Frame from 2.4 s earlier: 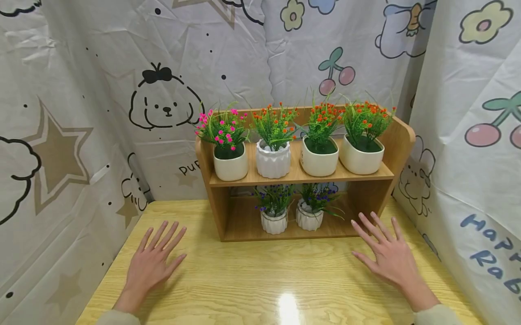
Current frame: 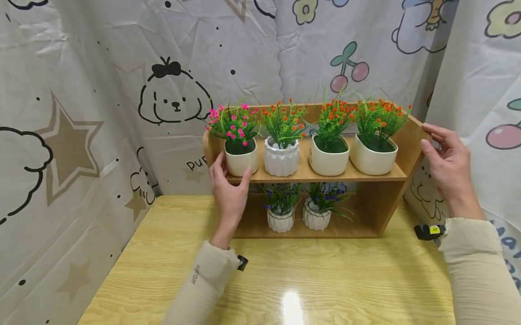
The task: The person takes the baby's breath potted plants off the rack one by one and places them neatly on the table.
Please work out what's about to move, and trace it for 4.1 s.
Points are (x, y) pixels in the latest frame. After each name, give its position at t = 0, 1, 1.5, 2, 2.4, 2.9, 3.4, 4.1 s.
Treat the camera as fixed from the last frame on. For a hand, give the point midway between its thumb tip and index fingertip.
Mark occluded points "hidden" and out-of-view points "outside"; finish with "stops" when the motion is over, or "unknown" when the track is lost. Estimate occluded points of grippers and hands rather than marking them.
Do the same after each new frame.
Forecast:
pink flowers in smooth cream pot: (241, 150) (243, 149) (243, 150) (244, 155) (239, 163) (220, 180) (181, 188) (182, 196)
left hand: (237, 160) (242, 154) (244, 155) (244, 161) (238, 172) (216, 194) (178, 204) (179, 211)

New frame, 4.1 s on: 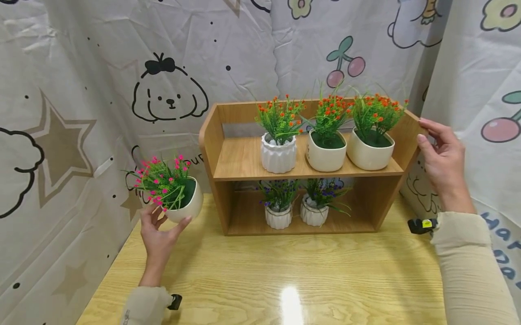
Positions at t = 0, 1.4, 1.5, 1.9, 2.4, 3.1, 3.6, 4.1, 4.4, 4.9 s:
pink flowers in smooth cream pot: (179, 195) (197, 213) (198, 213) (199, 214) (198, 216) stops
left hand: (176, 210) (196, 220) (196, 221) (196, 219) (197, 222) (197, 226) stops

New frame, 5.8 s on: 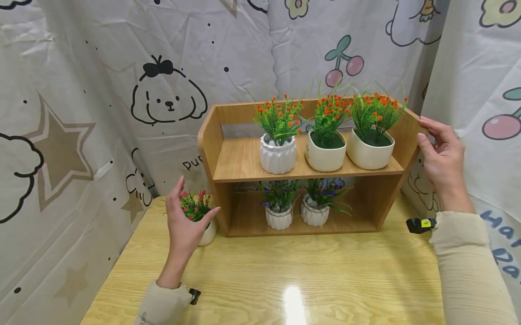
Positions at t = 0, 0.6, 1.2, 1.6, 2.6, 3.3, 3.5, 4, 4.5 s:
orange flowers in ribbed white pot: (278, 144) (278, 144) (278, 143) (279, 143) (276, 145) (268, 156) (262, 162) (240, 175) (216, 188)
left hand: (202, 193) (256, 163) (272, 149) (273, 149) (272, 152) (263, 163) (257, 167) (236, 184) (212, 198)

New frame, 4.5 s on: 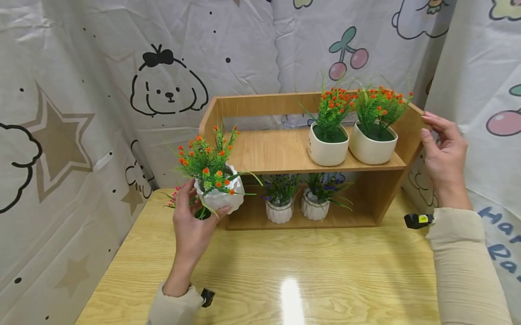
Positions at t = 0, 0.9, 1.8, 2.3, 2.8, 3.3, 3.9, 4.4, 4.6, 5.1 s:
orange flowers in ribbed white pot: (217, 182) (156, 196) (152, 203) (155, 210) (160, 213) (162, 215) stops
left hand: (214, 192) (157, 206) (152, 211) (156, 215) (160, 217) (161, 219) stops

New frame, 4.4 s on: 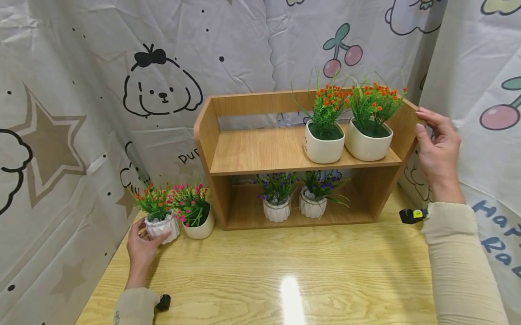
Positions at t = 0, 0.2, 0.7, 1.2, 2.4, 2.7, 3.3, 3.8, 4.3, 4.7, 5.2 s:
left hand: (159, 223) (159, 223) (159, 224) (160, 227) (158, 227) (150, 216) (210, 181) (278, 151) (307, 136) (316, 137) (317, 141)

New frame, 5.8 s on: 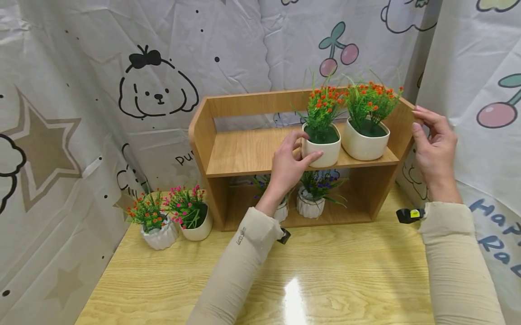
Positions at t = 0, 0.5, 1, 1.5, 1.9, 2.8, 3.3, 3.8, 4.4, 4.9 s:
orange flowers in smooth cream pot: (322, 136) (311, 145) (286, 155) (255, 175) (232, 200) (193, 242) (187, 253) (184, 259) (180, 262) (180, 262)
left hand: (313, 146) (301, 155) (276, 169) (245, 191) (222, 216) (184, 255) (178, 263) (174, 269) (171, 271) (166, 264)

